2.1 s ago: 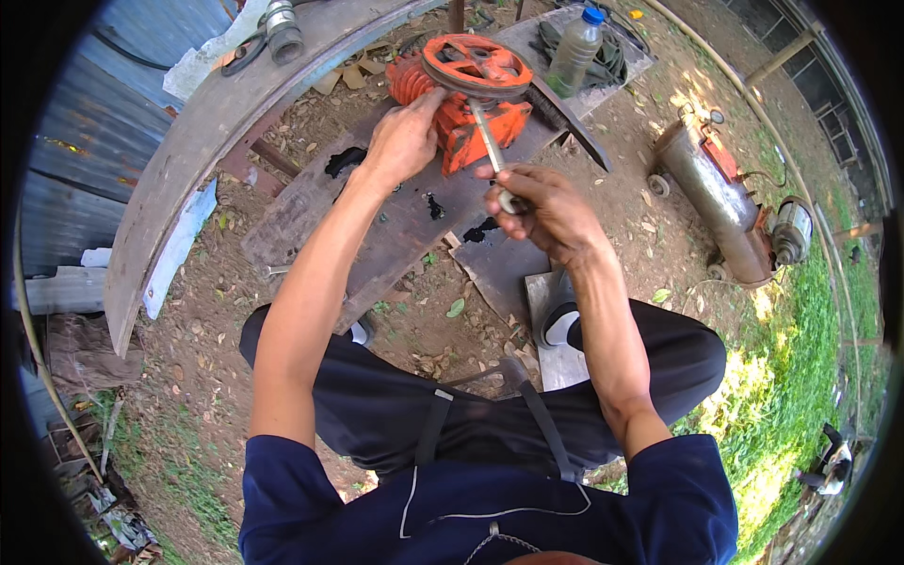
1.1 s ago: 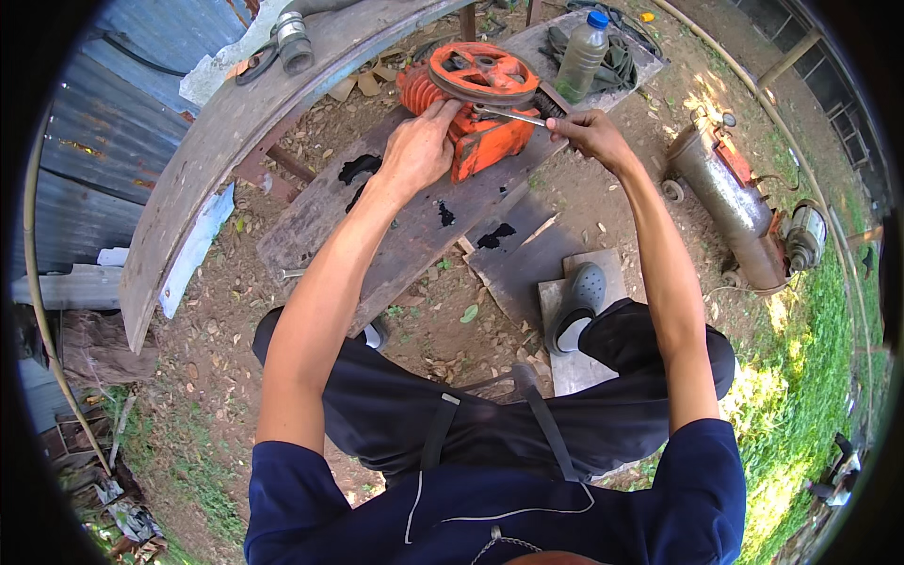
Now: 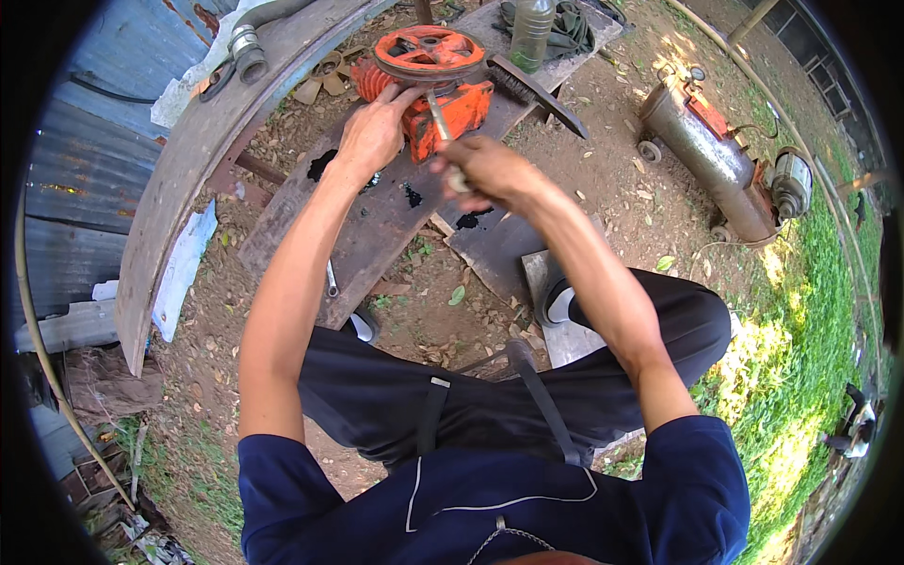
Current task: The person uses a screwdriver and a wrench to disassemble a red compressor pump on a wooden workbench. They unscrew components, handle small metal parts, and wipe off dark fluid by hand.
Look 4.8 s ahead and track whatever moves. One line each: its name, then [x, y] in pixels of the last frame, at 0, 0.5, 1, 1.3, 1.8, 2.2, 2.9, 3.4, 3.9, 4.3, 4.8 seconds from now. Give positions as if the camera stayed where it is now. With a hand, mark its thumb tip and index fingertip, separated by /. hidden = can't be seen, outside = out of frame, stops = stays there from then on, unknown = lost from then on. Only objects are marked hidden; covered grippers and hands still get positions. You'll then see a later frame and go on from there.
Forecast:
silver combination wrench: [445, 138] [367, 107] [468, 139] [496, 106] [487, 94] [488, 104] [367, 94] [438, 159] [483, 97] stops
left hand: [395, 119]/[421, 87] [386, 123]/[394, 88] [395, 122]/[404, 85] [399, 120]/[408, 82] [399, 122]/[418, 85] [399, 116]/[424, 85] [390, 127]/[390, 93] [398, 128]/[414, 86] [401, 122]/[415, 83] [401, 121]/[418, 85] [399, 119]/[417, 90]
right hand: [439, 141]/[438, 168] [328, 113]/[313, 119] [503, 158]/[491, 176] [526, 110]/[535, 138] [508, 89]/[531, 107] [507, 104]/[531, 124] [318, 101]/[302, 108] [471, 176]/[458, 173] [507, 100]/[514, 113] [500, 96]/[506, 105] [500, 104]/[505, 115]

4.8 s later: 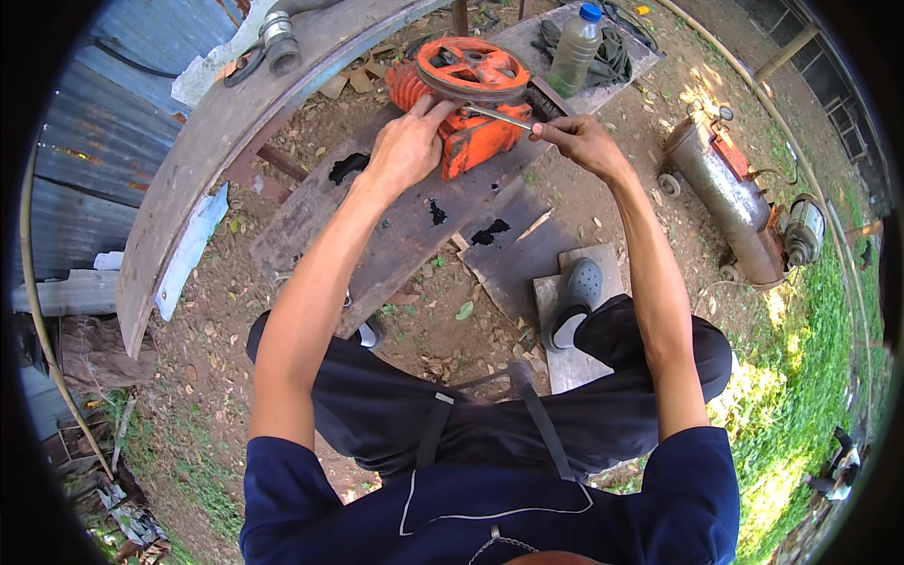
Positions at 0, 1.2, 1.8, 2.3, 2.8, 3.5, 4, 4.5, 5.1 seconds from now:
silver combination wrench: [514, 121] [437, 170] [516, 119] [510, 127] [399, 110] [517, 137] [513, 122] [464, 165] [485, 164]
left hand: [430, 134]/[452, 105] [425, 142]/[444, 99] [429, 138]/[447, 97] [430, 133]/[455, 102] [384, 138]/[401, 103] [430, 142]/[441, 94] [429, 137]/[444, 95] [420, 135]/[437, 93] [423, 135]/[432, 98]
right hand: [534, 130]/[537, 140] [449, 196]/[439, 201] [529, 125]/[538, 145] [519, 136]/[530, 153] [364, 111]/[346, 117] [532, 149]/[543, 175] [526, 126]/[546, 152] [451, 164]/[445, 190] [493, 190]/[481, 186]

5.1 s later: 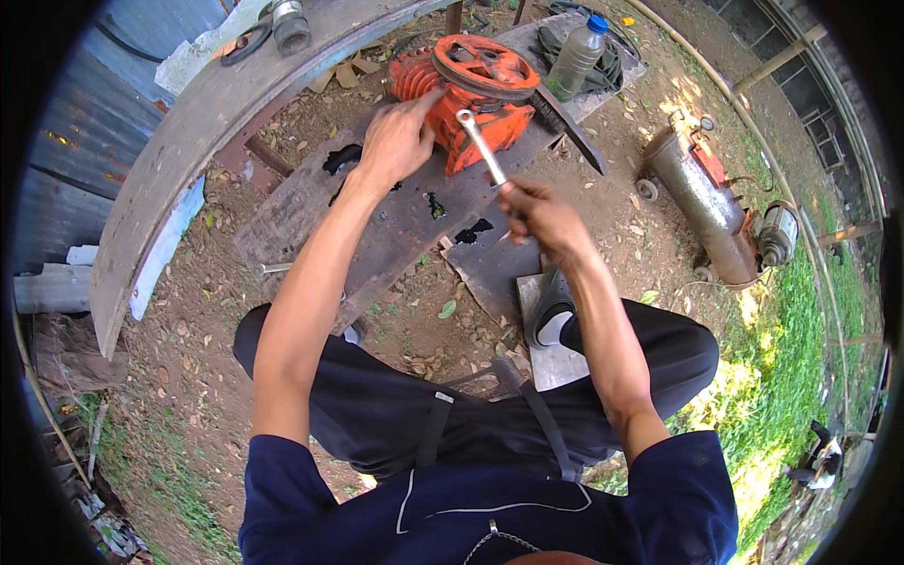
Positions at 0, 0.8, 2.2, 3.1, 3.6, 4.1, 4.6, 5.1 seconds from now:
red compressor pump with pulley: [468, 103] [468, 100] [464, 98] [469, 82] [475, 83] [477, 85] [478, 92] [480, 82]
silver combination wrench: [490, 160] [507, 120] [494, 152] [557, 123] [553, 121] [537, 100] stops
left hand: [426, 128]/[438, 93] [478, 131]/[462, 99] [487, 143]/[459, 102] [527, 113]/[496, 84] [518, 124]/[495, 114] [514, 130]/[485, 110] [462, 113]/[425, 56] [529, 117]/[469, 73]
right hand: [498, 185]/[484, 181] [528, 139]/[511, 118] [494, 145]/[476, 147] [563, 125]/[551, 133] [553, 137]/[553, 129] [550, 108]/[544, 96] [546, 110]/[542, 100] [544, 105]/[537, 94]

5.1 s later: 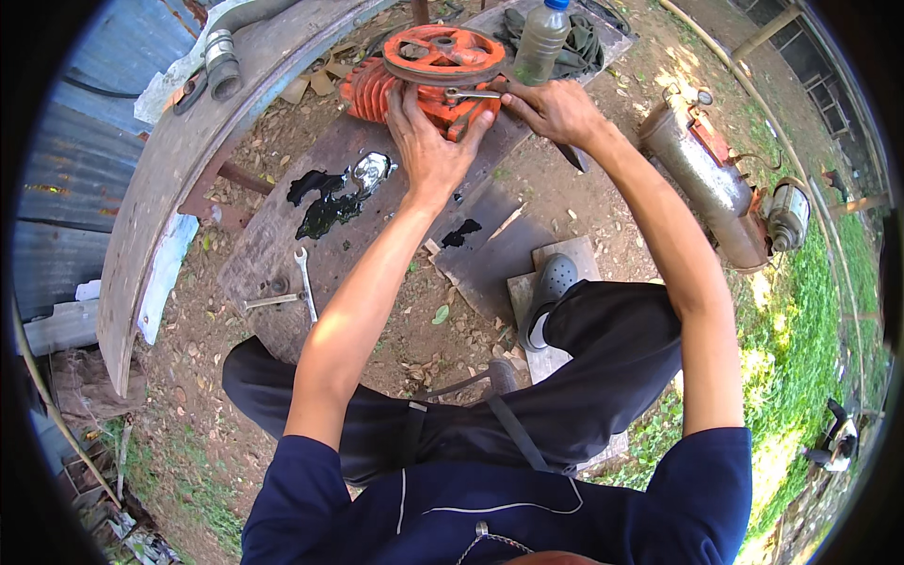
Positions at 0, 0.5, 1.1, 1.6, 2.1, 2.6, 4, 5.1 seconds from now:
red compressor pump with pulley: [427, 89] [430, 90] [430, 93] [429, 90] [439, 97] [434, 101] [407, 121] [449, 109]
silver combination wrench: [492, 95] [487, 104] [477, 121] [519, 125] [545, 81] [514, 61] [520, 91] [540, 85]
left hand: [488, 120]/[414, 81] [468, 120]/[435, 90] [467, 130]/[440, 97] [471, 126]/[440, 89] [361, 62]/[348, 81] [382, 55]/[382, 78] [306, 77]/[314, 81] [462, 56]/[402, 31]
right hand: [507, 102]/[500, 89] [500, 109]/[512, 110] [483, 123]/[510, 144] [517, 138]/[532, 149] [505, 69]/[513, 102] [482, 60]/[489, 80] [494, 89]/[489, 93] [530, 82]/[526, 107]

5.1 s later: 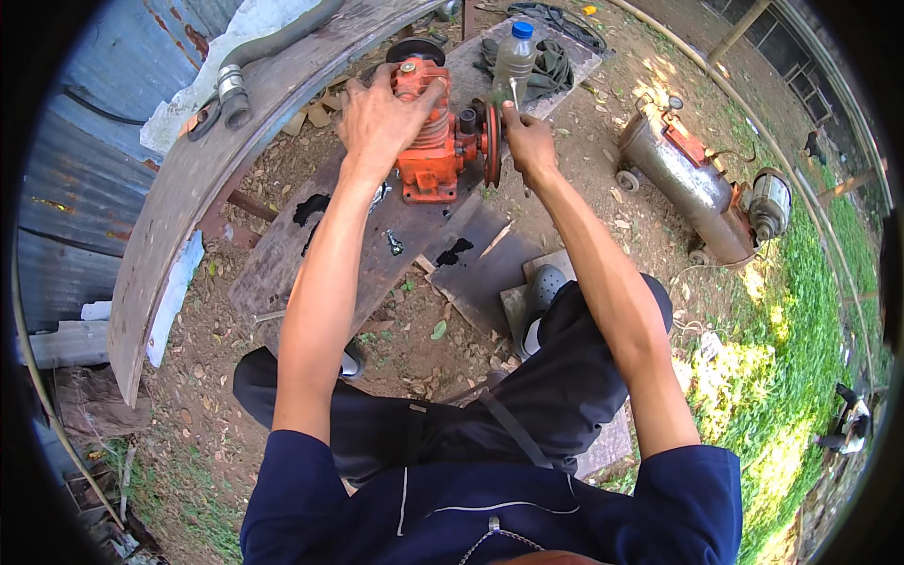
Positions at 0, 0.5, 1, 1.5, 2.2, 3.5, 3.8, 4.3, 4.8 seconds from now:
silver combination wrench: [516, 107] [492, 116] [520, 126] [484, 169] [473, 172] hidden [487, 120] [492, 160] [485, 168]
left hand: [442, 87]/[392, 68] [427, 80]/[379, 74] [412, 83]/[368, 75] stops
right hand: [506, 105]/[505, 129] [482, 118]/[492, 108] [516, 128]/[512, 125] [489, 185]/[486, 170] [479, 185]/[472, 164] [471, 166]/[478, 164] [498, 121]/[507, 128] [501, 178]/[496, 171] [493, 182]/[488, 163]

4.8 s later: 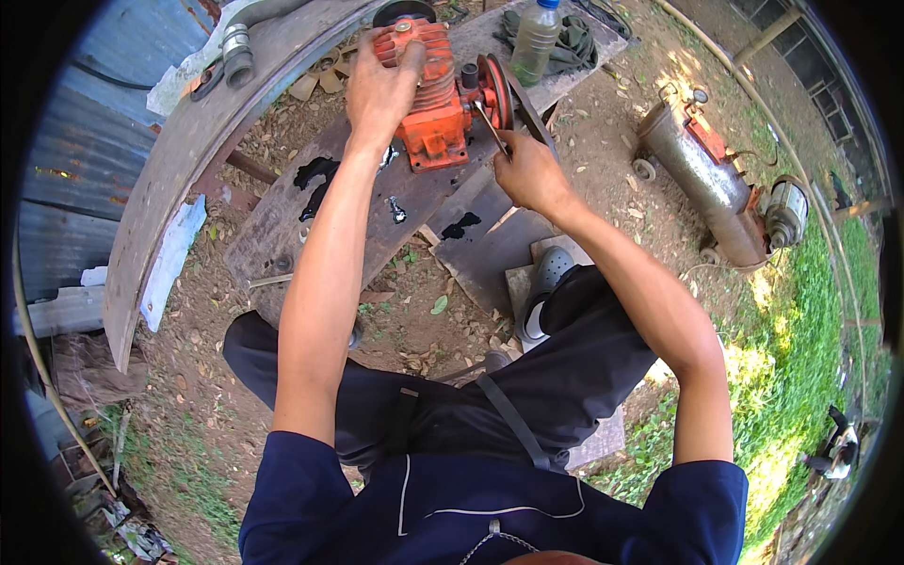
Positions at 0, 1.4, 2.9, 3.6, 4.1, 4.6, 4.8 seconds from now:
silver combination wrench: [497, 138] [493, 52] [536, 123] [516, 135] [542, 144] [609, 192] [603, 196]
left hand: [418, 47]/[380, 35] [432, 50]/[379, 33] [421, 174]/[428, 176] [424, 172]/[432, 170] [413, 156]/[420, 146] [418, 153]/[421, 156] [414, 148]/[419, 165]
right hand: [504, 153]/[500, 134] [485, 23]/[488, 40] [528, 34]/[519, 48] [495, 45]/[507, 66] [517, 54]/[521, 61] [588, 108]/[592, 116] [589, 113]/[583, 123]

